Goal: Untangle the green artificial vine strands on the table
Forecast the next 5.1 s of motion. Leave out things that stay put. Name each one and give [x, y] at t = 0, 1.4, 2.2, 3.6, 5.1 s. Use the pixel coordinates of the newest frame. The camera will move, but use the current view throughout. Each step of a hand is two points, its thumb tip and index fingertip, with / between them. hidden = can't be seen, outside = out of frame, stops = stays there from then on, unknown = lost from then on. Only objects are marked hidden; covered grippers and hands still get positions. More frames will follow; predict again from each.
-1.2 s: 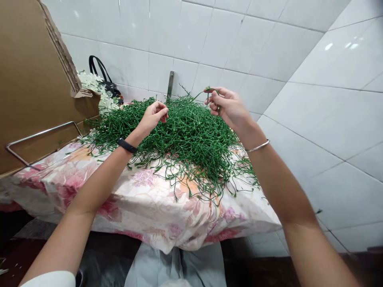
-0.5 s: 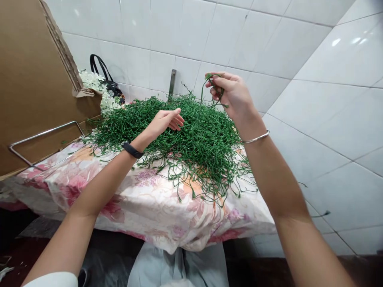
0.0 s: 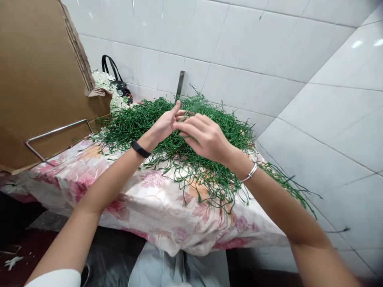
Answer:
green artificial vine strand: [181, 121] [214, 146] [216, 150] [209, 153] [216, 148]
left hand: [182, 99]/[192, 115] [216, 152]/[214, 142] [214, 153]/[213, 152] [211, 155]/[208, 158] [210, 156]/[209, 151]
right hand: [185, 134]/[175, 128] [217, 150]/[215, 147] [222, 156]/[222, 152] [211, 157]/[210, 154] [222, 146]/[223, 146]

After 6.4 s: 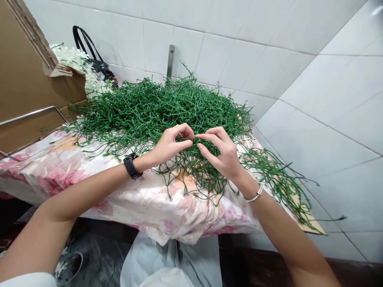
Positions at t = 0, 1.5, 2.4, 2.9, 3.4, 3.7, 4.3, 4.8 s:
green artificial vine strand: [195, 139] [199, 140] [200, 147] [209, 130] [197, 129] [196, 136] [199, 144] [197, 142]
left hand: [191, 142]/[193, 139] [196, 140]/[196, 142] [200, 145]/[196, 146] [194, 131]/[191, 133] [182, 131]/[193, 127] [191, 141]/[201, 128] [200, 151]/[203, 134] [197, 145]/[201, 133]
right hand: [202, 145]/[199, 137] [204, 145]/[201, 139] [205, 143]/[203, 153] [223, 126]/[221, 137] [209, 138]/[203, 130] [214, 136]/[202, 139] [199, 147]/[200, 146] [199, 147]/[200, 143]

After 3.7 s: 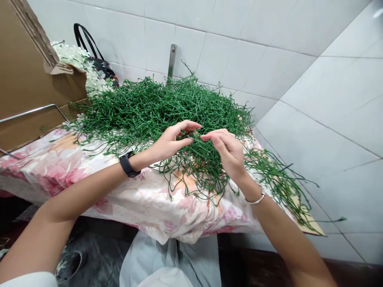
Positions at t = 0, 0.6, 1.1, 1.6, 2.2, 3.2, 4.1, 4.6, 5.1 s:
green artificial vine strand: [197, 136] [200, 144] [199, 142] [202, 146] [201, 148] [197, 144] [196, 146] stops
left hand: [193, 141]/[203, 128] [202, 151]/[205, 135] [199, 145]/[203, 133] [200, 148]/[201, 145] [199, 152]/[199, 148] [195, 148]/[194, 146] [195, 148]/[193, 149] stops
right hand: [216, 137]/[203, 140] [200, 147]/[201, 146] [200, 147]/[202, 144] [203, 151]/[210, 156] [202, 155]/[208, 154] [202, 151]/[198, 146] [200, 153]/[195, 147] [199, 154]/[199, 150] [203, 155]/[196, 151]

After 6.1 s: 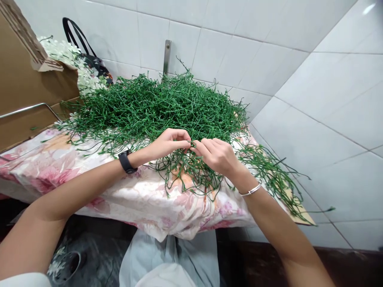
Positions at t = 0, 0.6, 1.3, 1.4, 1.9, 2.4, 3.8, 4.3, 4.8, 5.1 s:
green artificial vine strand: [191, 144] [198, 132] [197, 135] [195, 136] [192, 142] [192, 141] stops
left hand: [190, 145]/[188, 147] [192, 139]/[191, 136] [191, 140]/[194, 134] [190, 140]/[193, 136] [190, 144]/[190, 141] [191, 142]/[190, 139] stops
right hand: [194, 150]/[194, 147] [208, 134]/[204, 131] [210, 132]/[203, 136] [206, 134]/[199, 138] [193, 148]/[197, 145] [197, 140]/[196, 147] [193, 144]/[194, 141] [196, 142]/[194, 146] [197, 142]/[193, 147] [199, 142]/[196, 155]

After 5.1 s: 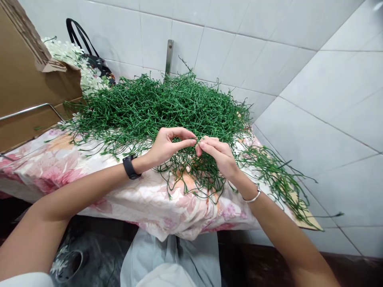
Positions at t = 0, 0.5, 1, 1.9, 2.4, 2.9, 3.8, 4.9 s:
green artificial vine strand: [197, 141] [200, 134] [201, 128] [198, 139] [200, 140] [197, 142] [193, 140] [199, 139]
left hand: [196, 143]/[196, 140] [195, 137]/[194, 134] [190, 131]/[191, 127] [199, 150]/[196, 134] [200, 152]/[199, 137] [199, 151]/[199, 140] [191, 142]/[191, 136] [197, 144]/[196, 134]
right hand: [202, 143]/[199, 157] [211, 136]/[206, 149] [215, 132]/[209, 128] [197, 148]/[198, 143] [199, 150]/[202, 143] [200, 146]/[199, 145] [195, 149]/[199, 141] [204, 141]/[201, 152]

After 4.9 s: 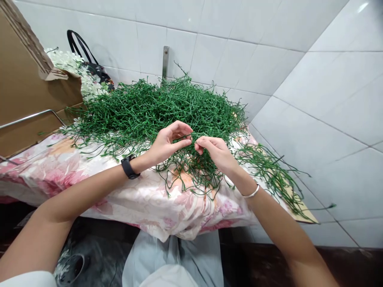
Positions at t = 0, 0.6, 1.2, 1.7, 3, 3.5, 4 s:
left hand: [192, 143]/[191, 133] [189, 140]/[188, 132] [189, 135]/[186, 127] [191, 139]/[187, 132] [192, 141]/[189, 142] [192, 139]/[188, 140] [191, 140]/[187, 140]
right hand: [198, 139]/[197, 150] [193, 145]/[193, 138] [206, 134]/[202, 134] [210, 134]/[202, 139] [195, 146]/[195, 141] [197, 142]/[195, 145] [191, 148]/[191, 144]

